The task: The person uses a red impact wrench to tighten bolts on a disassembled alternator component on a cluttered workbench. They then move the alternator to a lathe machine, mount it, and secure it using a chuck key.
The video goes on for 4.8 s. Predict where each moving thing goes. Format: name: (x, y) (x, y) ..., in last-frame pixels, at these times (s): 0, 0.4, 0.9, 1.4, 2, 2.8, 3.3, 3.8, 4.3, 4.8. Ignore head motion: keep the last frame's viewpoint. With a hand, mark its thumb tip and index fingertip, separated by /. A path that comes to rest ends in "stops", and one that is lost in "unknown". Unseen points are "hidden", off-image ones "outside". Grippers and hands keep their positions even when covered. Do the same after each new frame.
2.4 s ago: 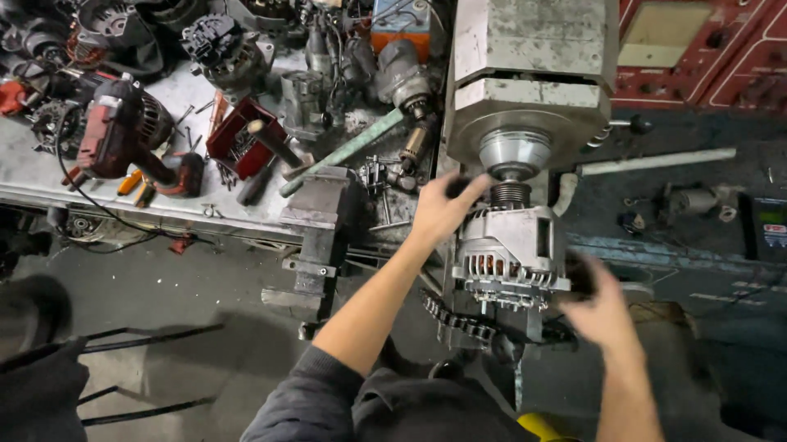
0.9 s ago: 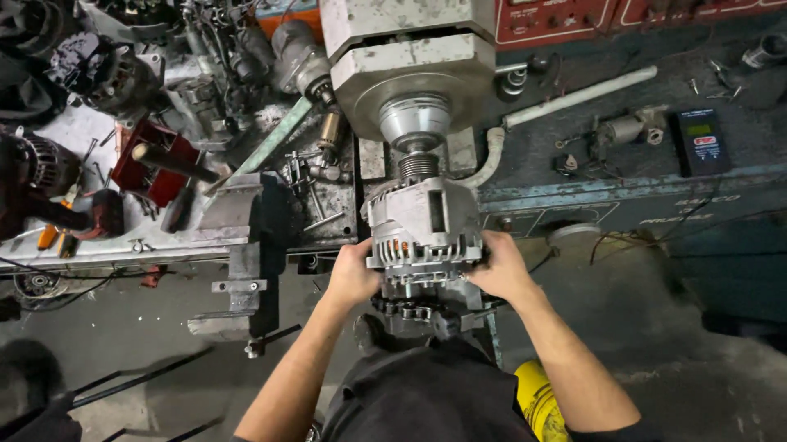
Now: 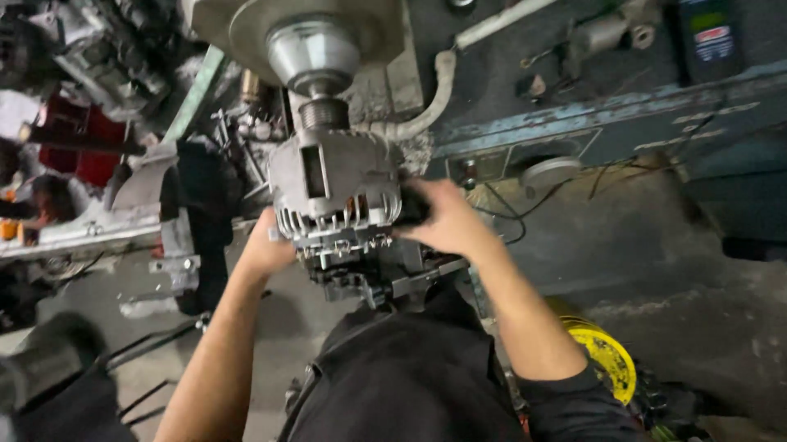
silver alternator with pulley: (336, 190) (316, 189) (311, 210) (292, 203) stops
chain clamp with black star knob: (350, 282) (350, 282) (350, 282) (350, 282) (350, 282) (331, 260) (337, 260) (322, 283) stops
left hand: (312, 238)/(316, 219) (278, 208)/(262, 189) (273, 209)/(260, 183) (287, 242)/(285, 230) (327, 292)/(304, 250) (322, 282)/(296, 250) (327, 281)/(304, 251) (340, 342)/(329, 341) (615, 207)/(612, 177) (554, 200)/(547, 146)
right hand: (398, 235)/(401, 188) (394, 192)/(401, 154) (403, 190)/(390, 168) (417, 249)/(415, 229) (377, 291)/(387, 244) (368, 290)/(375, 239) (376, 292)/(375, 244) (445, 297)/(469, 271) (552, 293)/(558, 283) (630, 298)/(619, 296)

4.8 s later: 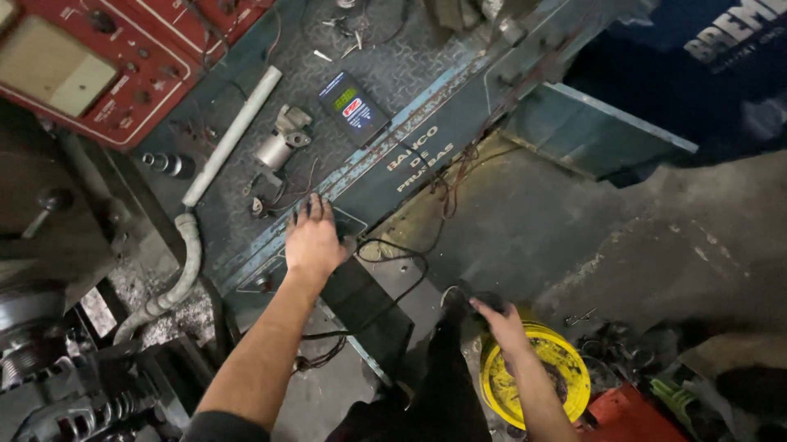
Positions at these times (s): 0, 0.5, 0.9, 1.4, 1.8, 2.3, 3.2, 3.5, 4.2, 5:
chain clamp with black star knob: (123, 397) (123, 397) (123, 397) (123, 397) (123, 397) (104, 414) (102, 437) outside outside outside
left hand: (347, 243)/(322, 200) (342, 243)/(324, 203) (340, 242)/(325, 202) (325, 391)/(322, 355) (132, 437)/(124, 435) outside/(70, 438) outside outside outside outside
right hand: (476, 302)/(477, 300) (458, 303)/(462, 298) (467, 299)/(485, 295) (434, 297)/(450, 293) (242, 382)/(249, 336) (209, 400)/(189, 368) (155, 441)/(120, 417) outside/(120, 421) outside/(112, 423) outside/(118, 412)

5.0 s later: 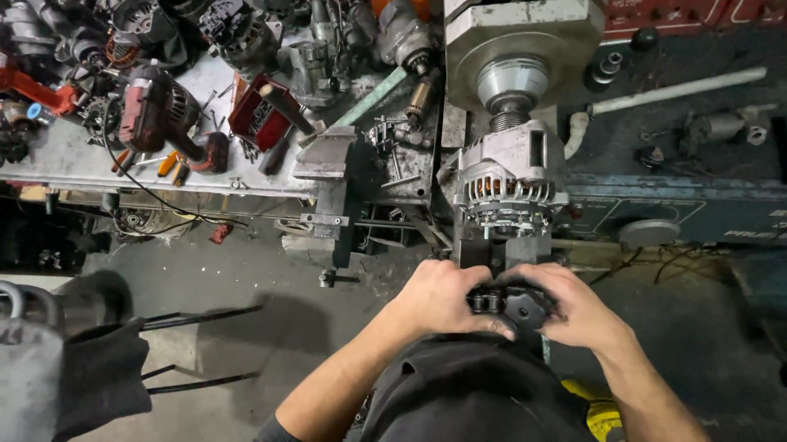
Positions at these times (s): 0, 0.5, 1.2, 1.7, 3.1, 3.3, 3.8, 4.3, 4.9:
chain clamp with black star knob: (504, 303) (513, 302) (458, 297) (511, 302) (500, 305) (505, 301) (510, 231) (528, 205) (525, 205)
left hand: (506, 339)/(481, 290) (481, 320)/(492, 279) (440, 322)/(440, 273) (488, 274)/(480, 282) (483, 324)/(487, 280) (494, 322)/(490, 279) (449, 242)/(443, 213) (459, 214)/(446, 186) (464, 219)/(449, 189)
right hand: (525, 326)/(508, 274) (512, 317)/(513, 281) (481, 332)/(466, 285) (501, 316)/(505, 277) (503, 315)/(500, 285) (510, 316)/(505, 281) (521, 248)/(545, 216) (539, 219)/(580, 196) (528, 222)/(561, 179)

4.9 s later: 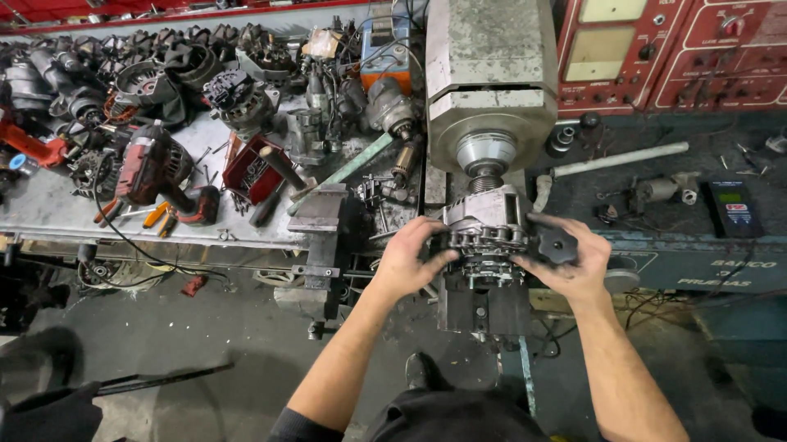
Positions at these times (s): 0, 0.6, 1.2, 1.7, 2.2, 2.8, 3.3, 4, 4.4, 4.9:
silver alternator with pulley: (487, 230) (487, 230) (487, 230) (487, 230) (487, 230) (487, 230) (487, 230) (499, 240) (508, 242) (508, 242)
chain clamp with black star knob: (510, 241) (516, 234) (526, 234) (520, 223) (527, 227) (525, 228) (520, 226) (542, 257) (532, 238) (534, 243)
left hand: (456, 255)/(441, 228) (498, 252)/(471, 197) (507, 256)/(495, 213) (443, 225)/(441, 229) (464, 270)/(452, 234) (458, 269)/(447, 232) (455, 264)/(445, 228) (429, 234)/(434, 218) (479, 231)/(470, 218) (478, 238)/(462, 237)
right hand: (513, 256)/(539, 218) (515, 250)/(539, 224) (523, 255)/(538, 226) (548, 251)/(554, 204) (572, 243)/(577, 196) (556, 235)/(591, 192) (559, 229)/(636, 226) (560, 247)/(557, 232) (571, 194)/(556, 178) (620, 231)/(657, 200)

